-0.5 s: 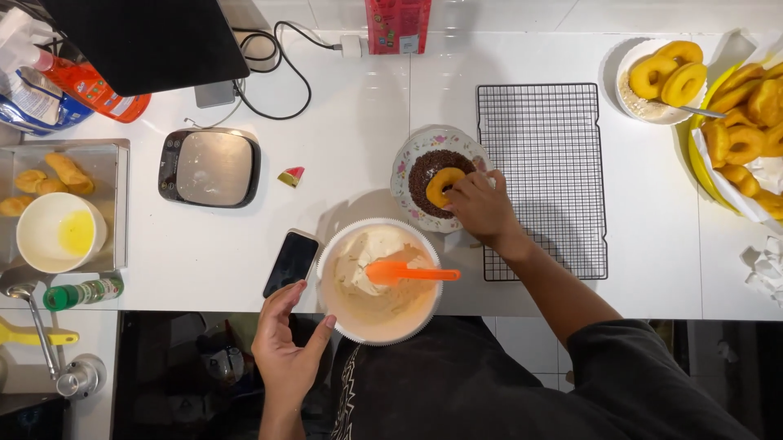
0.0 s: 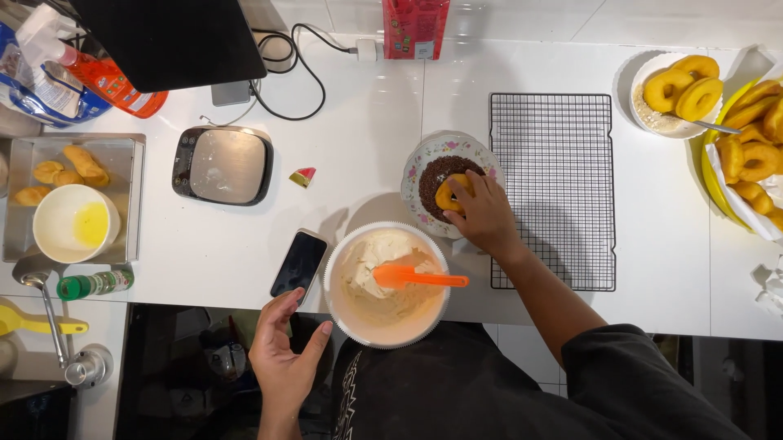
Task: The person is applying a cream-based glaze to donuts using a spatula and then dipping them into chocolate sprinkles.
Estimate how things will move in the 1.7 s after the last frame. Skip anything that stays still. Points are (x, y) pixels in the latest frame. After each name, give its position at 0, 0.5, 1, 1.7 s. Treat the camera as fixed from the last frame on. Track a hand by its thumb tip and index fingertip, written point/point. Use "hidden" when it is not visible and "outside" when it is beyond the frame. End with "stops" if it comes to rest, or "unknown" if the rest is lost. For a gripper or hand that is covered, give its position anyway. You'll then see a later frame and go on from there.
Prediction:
yellow ring donut: (455, 193) (453, 179) (441, 184) (441, 186)
left hand: (325, 323)/(299, 295) (308, 333)/(280, 307) (306, 336)/(278, 309) (304, 338)/(277, 311)
right hand: (446, 213)/(449, 181) (446, 195)/(452, 168) (438, 200)/(434, 178) (438, 202)/(437, 177)

